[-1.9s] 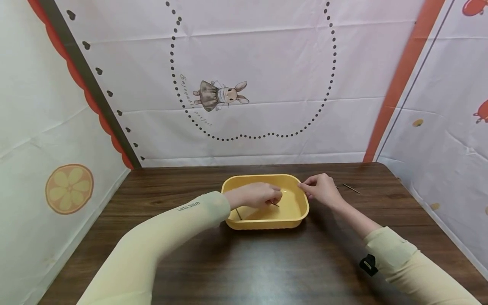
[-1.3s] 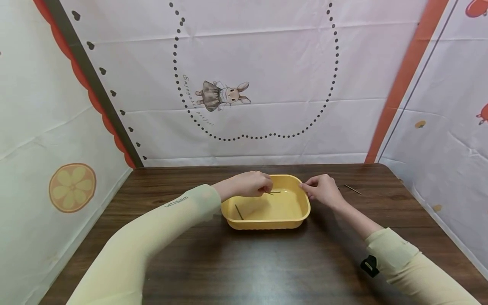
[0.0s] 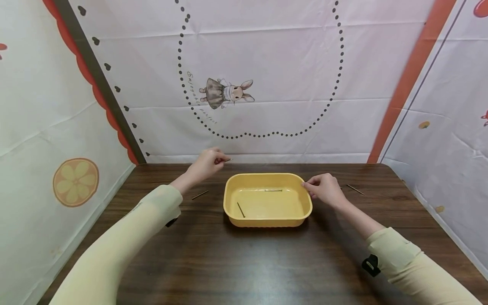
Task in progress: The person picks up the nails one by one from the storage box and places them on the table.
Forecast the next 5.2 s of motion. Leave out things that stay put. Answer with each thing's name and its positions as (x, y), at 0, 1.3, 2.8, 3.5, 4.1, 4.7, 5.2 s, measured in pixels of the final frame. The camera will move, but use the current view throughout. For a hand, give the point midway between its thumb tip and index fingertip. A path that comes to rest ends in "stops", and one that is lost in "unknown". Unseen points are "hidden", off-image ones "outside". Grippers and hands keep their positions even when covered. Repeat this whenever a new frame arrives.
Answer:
thin metal nail: (226, 161) (198, 183) (195, 186) stops
left hand: (224, 161) (195, 182) (194, 177) (214, 156) (231, 146) (257, 164) (278, 179)

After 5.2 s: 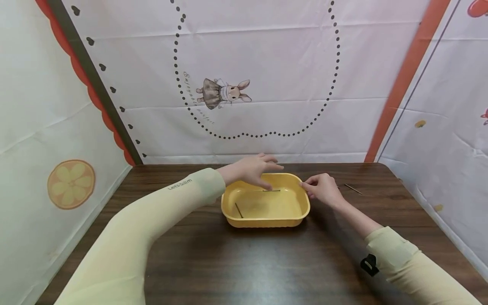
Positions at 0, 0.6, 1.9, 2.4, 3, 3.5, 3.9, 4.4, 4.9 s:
thin metal nail: (271, 191) hidden (275, 204) (274, 206) (273, 201) (269, 190) (262, 182) (247, 170) (231, 164)
left hand: (275, 179) (278, 193) (268, 201) (268, 205) (273, 204) (265, 191) (258, 183) (242, 170) (227, 165)

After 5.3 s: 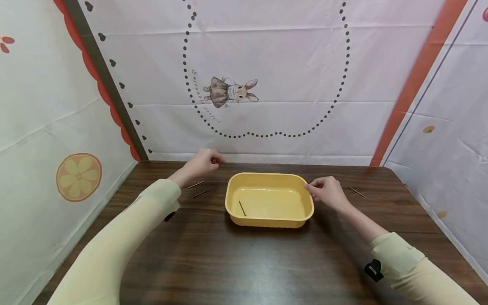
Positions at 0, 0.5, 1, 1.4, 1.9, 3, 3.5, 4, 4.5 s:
thin metal nail: (222, 164) (208, 168) (201, 180) (199, 186) stops
left hand: (217, 164) (204, 168) (196, 180) (195, 186) (195, 187) (197, 179) (203, 161) (220, 152) (234, 151)

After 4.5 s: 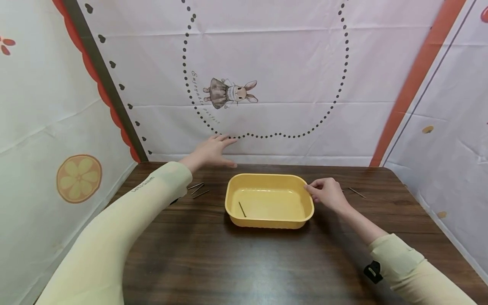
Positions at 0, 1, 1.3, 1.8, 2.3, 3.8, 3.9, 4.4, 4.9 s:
thin metal nail: (242, 209) (242, 209) (242, 209) (242, 209) (242, 209) (247, 212) (247, 211) (250, 207) (250, 200)
left hand: (234, 151) (250, 177) (252, 188) (250, 203) (247, 210) (240, 209) (240, 209) (245, 208) (246, 201)

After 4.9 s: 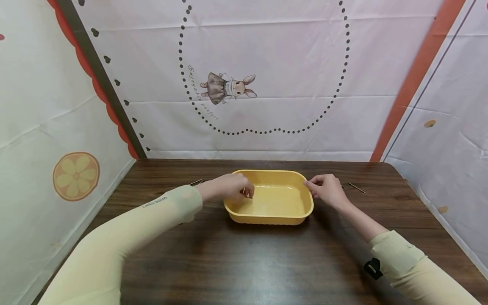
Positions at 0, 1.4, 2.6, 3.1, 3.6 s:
thin metal nail: (249, 197) (198, 169) (177, 189) stops
left hand: (245, 198) (197, 168) (171, 189) stops

